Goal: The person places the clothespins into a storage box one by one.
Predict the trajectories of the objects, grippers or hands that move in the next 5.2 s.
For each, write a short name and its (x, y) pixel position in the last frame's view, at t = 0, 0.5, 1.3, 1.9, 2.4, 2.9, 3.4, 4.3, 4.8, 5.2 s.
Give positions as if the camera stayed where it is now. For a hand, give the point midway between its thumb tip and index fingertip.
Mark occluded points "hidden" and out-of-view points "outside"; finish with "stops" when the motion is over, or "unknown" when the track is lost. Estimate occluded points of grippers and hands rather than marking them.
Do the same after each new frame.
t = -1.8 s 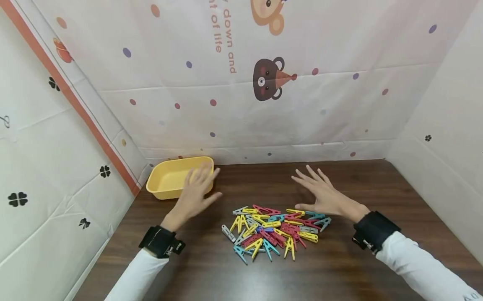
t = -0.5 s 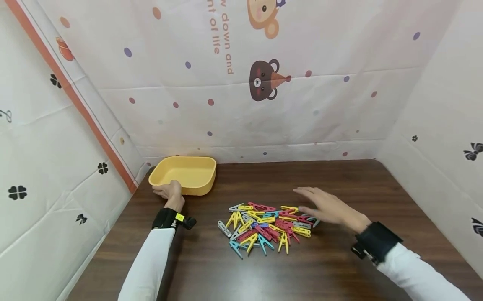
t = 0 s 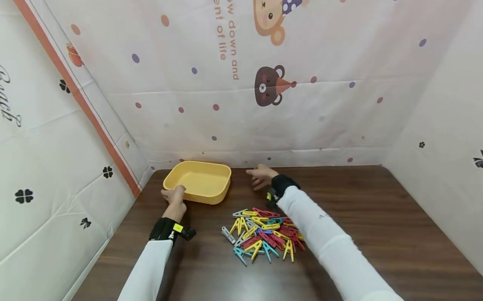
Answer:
yellow plastic storage box: (198, 181) (206, 181) (248, 183) (267, 187) stops
turquoise clothespin: (315, 217) (315, 217) (315, 217) (315, 217) (312, 212) (318, 215) (306, 166) (256, 176) stops
left hand: (172, 192) (180, 187) (223, 181) (248, 181) (250, 185) stops
right hand: (252, 170) (237, 174) (317, 209) (322, 226) (316, 216) (322, 219) (312, 170) (261, 180) (264, 175) (304, 207)

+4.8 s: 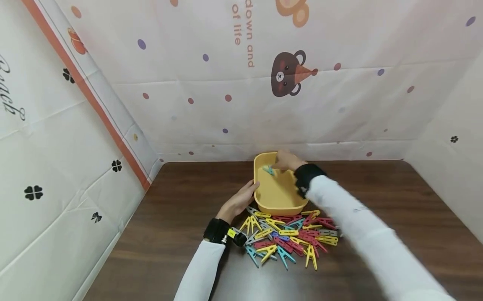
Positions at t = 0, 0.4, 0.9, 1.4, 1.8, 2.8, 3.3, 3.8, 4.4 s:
gray-blue clothespin: (350, 233) (350, 233) (354, 236) (317, 184) (293, 150) (281, 170) stops
right hand: (278, 171) (322, 209) (355, 246) unknown

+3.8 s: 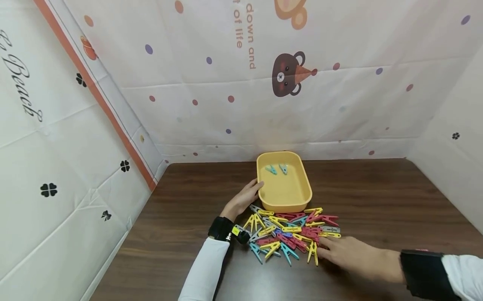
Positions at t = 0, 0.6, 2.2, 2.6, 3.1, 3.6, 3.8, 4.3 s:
red clothespin: hidden (322, 240) (278, 157) (278, 162) (279, 169) stops
right hand: (331, 263) (323, 251) (280, 155) (278, 164) (286, 153) (333, 253) (339, 250) (344, 248)

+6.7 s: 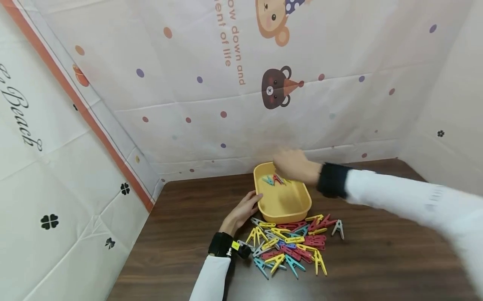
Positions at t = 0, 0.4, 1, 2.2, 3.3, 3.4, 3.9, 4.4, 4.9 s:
yellow clothespin: (319, 262) (319, 262) hidden (277, 142) (277, 175) stops
right hand: (284, 175) (312, 285) (317, 272) (278, 140) unknown

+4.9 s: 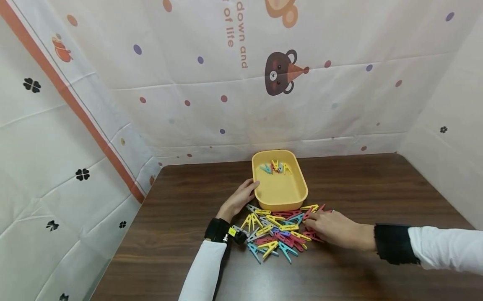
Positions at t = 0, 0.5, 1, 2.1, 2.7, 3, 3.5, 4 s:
red clothespin: (310, 226) (313, 228) (314, 201) hidden (265, 166) stops
right hand: (314, 234) (321, 237) (315, 200) (269, 172) (287, 171) (337, 203) (338, 227) (339, 229)

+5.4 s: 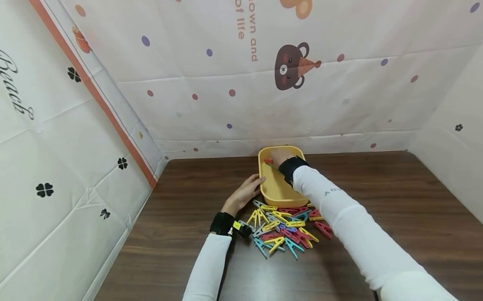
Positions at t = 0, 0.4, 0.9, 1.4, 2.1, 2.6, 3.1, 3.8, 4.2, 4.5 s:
red clothespin: (324, 229) (324, 229) hidden hidden hidden (281, 146) (285, 156) (289, 170) stops
yellow clothespin: (309, 235) (309, 235) (309, 235) (309, 235) (309, 235) (309, 235) (309, 235) (309, 235) (310, 237) (324, 244)
right hand: (277, 164) (289, 166) (322, 246) (325, 247) (320, 210) (282, 143) (286, 154) (315, 176) (322, 250) (333, 255)

